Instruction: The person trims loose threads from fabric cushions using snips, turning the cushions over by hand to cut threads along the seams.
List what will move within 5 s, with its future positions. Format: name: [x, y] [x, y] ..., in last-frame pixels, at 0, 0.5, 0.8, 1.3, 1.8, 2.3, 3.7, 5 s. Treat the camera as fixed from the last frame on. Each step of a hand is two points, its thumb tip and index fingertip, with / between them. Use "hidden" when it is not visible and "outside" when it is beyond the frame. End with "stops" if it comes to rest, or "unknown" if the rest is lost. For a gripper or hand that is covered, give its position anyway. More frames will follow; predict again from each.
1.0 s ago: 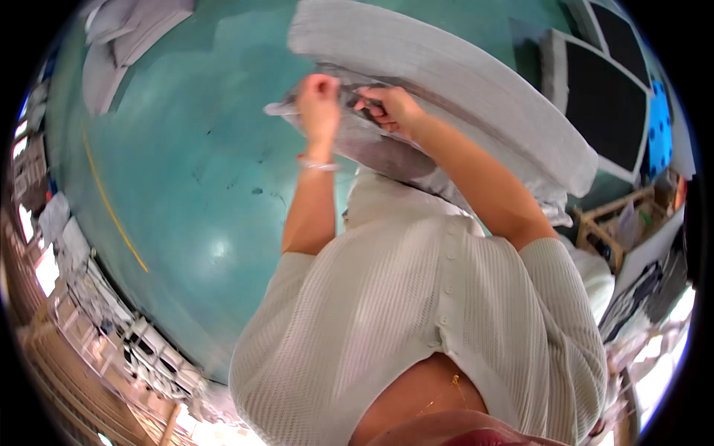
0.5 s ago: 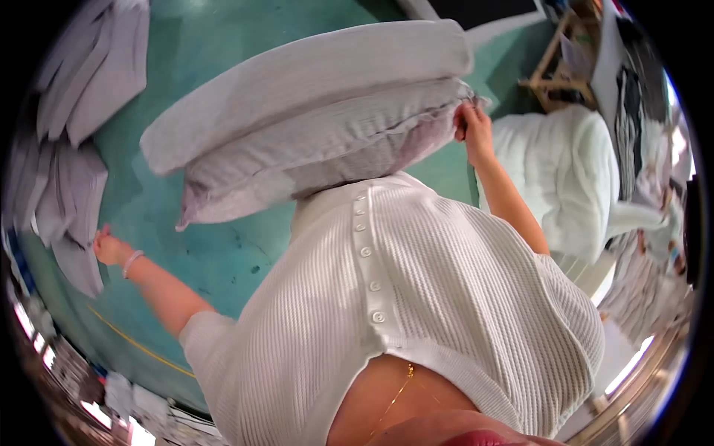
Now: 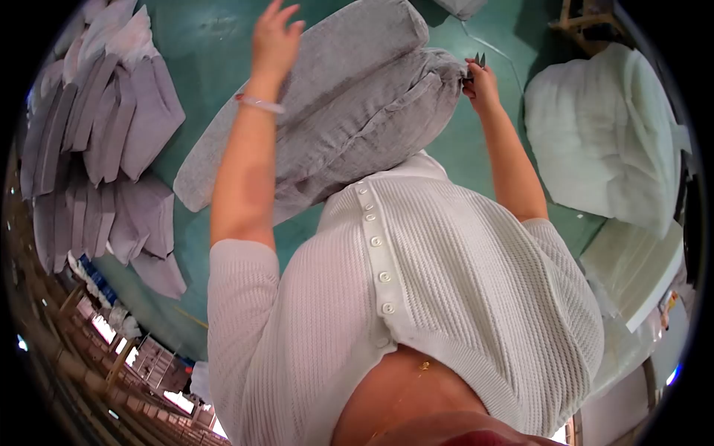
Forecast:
grey fabric cushion: [329, 111] [325, 82] [246, 130] [217, 187] [212, 211] [244, 199] [295, 180] [240, 87]
black thread snips: [479, 65] [355, 94] [256, 181] [322, 107] [308, 124] [300, 119] [313, 117] [265, 11]
left hand: [285, 25]/[276, 13] [310, 51]/[298, 24] [180, 131]/[175, 112] [152, 223]/[147, 210] [157, 262]/[150, 254] [254, 241]/[247, 234] [336, 230]/[324, 226] [265, 72]/[262, 74]
right hand: [468, 66]/[467, 61] [343, 103]/[342, 98] [252, 196]/[250, 194] [302, 118]/[309, 109] [300, 140]/[305, 126] [291, 135]/[297, 123] [316, 130]/[315, 124] [261, 23]/[266, 28]

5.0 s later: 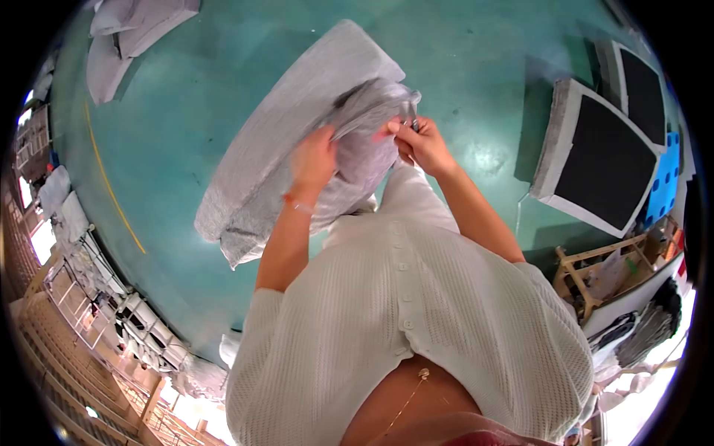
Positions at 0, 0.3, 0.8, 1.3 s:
grey fabric cushion: [301, 139] [254, 175] [218, 227] [203, 234]
black thread snips: [413, 119] [391, 129] hidden hidden
left hand: [334, 140]/[331, 135] [206, 250]/[202, 245] [185, 306]/[187, 301] [171, 305]/[171, 292]
right hand: [393, 124]/[388, 135] [377, 130]/[377, 135] [287, 162]/[295, 165] [272, 175]/[280, 175]

